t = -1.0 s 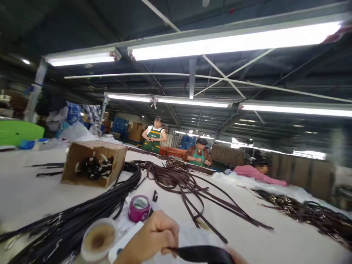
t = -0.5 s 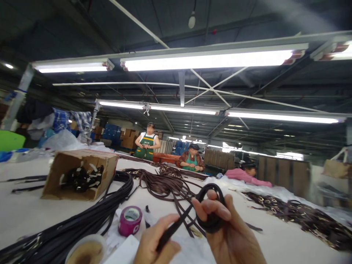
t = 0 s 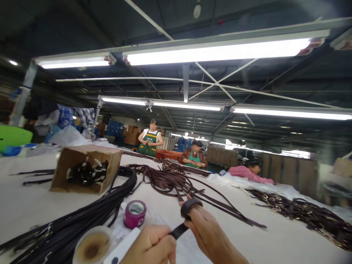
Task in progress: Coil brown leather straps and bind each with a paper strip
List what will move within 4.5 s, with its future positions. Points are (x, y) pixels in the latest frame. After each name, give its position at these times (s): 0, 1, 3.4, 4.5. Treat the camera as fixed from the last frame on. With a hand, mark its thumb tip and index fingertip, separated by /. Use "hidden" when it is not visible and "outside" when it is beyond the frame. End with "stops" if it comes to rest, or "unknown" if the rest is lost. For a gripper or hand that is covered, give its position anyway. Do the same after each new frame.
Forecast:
dark brown leather strap: (188, 210) (196, 192) outside outside
right hand: (190, 221)/(181, 221) (218, 183)/(204, 183) (215, 247)/outside outside

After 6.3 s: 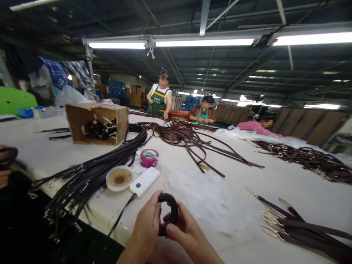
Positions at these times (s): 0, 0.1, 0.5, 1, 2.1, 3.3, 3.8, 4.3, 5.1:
dark brown leather strap: (168, 213) (167, 214) (167, 215) (159, 215) (170, 216) (171, 234) (177, 219) (179, 211) (183, 209)
white paper strip: hidden hidden hidden (193, 220) hidden (166, 214) (179, 204) (182, 192) (181, 188)
left hand: (161, 205)/(163, 193) (158, 207)/(160, 193) (156, 209)/(159, 198) (151, 201)/(156, 194) (162, 206)/(167, 194) (168, 214)/(174, 196) (173, 211)/(175, 186) (174, 205)/(175, 180) (183, 201)/(185, 200)
right hand: (166, 223)/(165, 208) (164, 226)/(163, 209) (162, 220)/(162, 208) (205, 229)/(198, 233) unknown

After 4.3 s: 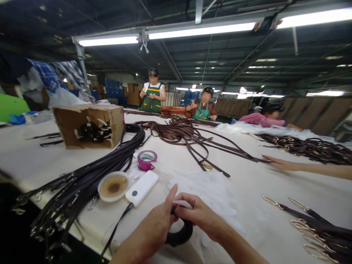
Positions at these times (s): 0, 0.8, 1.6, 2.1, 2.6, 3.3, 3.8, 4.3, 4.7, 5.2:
dark brown leather strap: (180, 226) (185, 225) (171, 195) (178, 198) (175, 198) (181, 199) (170, 201) (172, 207) (171, 202) (171, 202)
white paper strip: (182, 203) (182, 199) hidden hidden hidden (178, 191) (170, 209) (188, 216) (176, 208) (178, 202)
left hand: (174, 218)/(175, 187) (184, 214)/(186, 213) (165, 185)/(167, 177) (171, 207)/(176, 193) (167, 204)/(167, 186) (172, 202)/(167, 184) (163, 204)/(168, 194) (169, 205)/(173, 199) (167, 204)/(173, 197) (171, 210)/(177, 200)
right hand: (175, 212)/(175, 210) (179, 209)/(182, 210) (188, 213)/(195, 224) (176, 202)/(173, 203) (174, 206)/(169, 201) (186, 199)/(179, 206) (169, 208)/(165, 202) (185, 218)/(179, 214) (175, 198)/(180, 212) (177, 196)/(179, 206)

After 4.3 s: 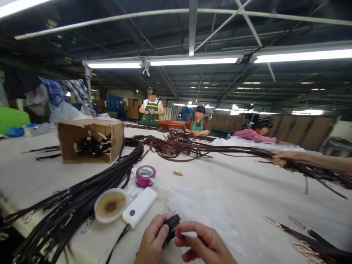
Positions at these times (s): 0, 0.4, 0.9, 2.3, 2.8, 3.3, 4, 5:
dark brown leather strap: (172, 227) (172, 220) (171, 221) (175, 222) (176, 226) (173, 224) (169, 220) (175, 227)
white paper strip: (189, 235) (177, 227) (178, 221) (180, 226) (178, 232) (178, 217) (176, 223) (173, 226)
left hand: (169, 224)/(173, 218) (167, 223)/(173, 215) (171, 229)/(177, 218) (172, 231)/(179, 218) (172, 230)/(179, 225) (171, 229)/(177, 221) (169, 233)/(177, 220) (172, 233)/(176, 232)
right hand: (186, 236)/(180, 233) (176, 215)/(180, 231) (177, 213)/(179, 225) (175, 221)/(181, 234) (173, 220)/(178, 219) (174, 219)/(175, 219) (176, 228)/(179, 228) (174, 219)/(178, 227)

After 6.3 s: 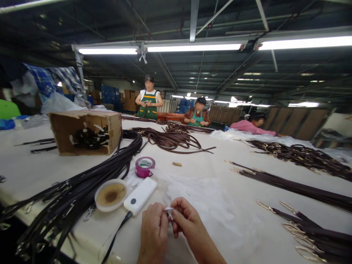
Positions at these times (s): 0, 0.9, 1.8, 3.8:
dark brown leather strap: (169, 219) (172, 220) (173, 237) hidden
left hand: (164, 211)/(168, 220) (167, 214)/(172, 222) (170, 202)/(170, 217) unknown
right hand: (171, 208)/(172, 211) (172, 205)/(172, 211) (172, 177)/(175, 181) unknown

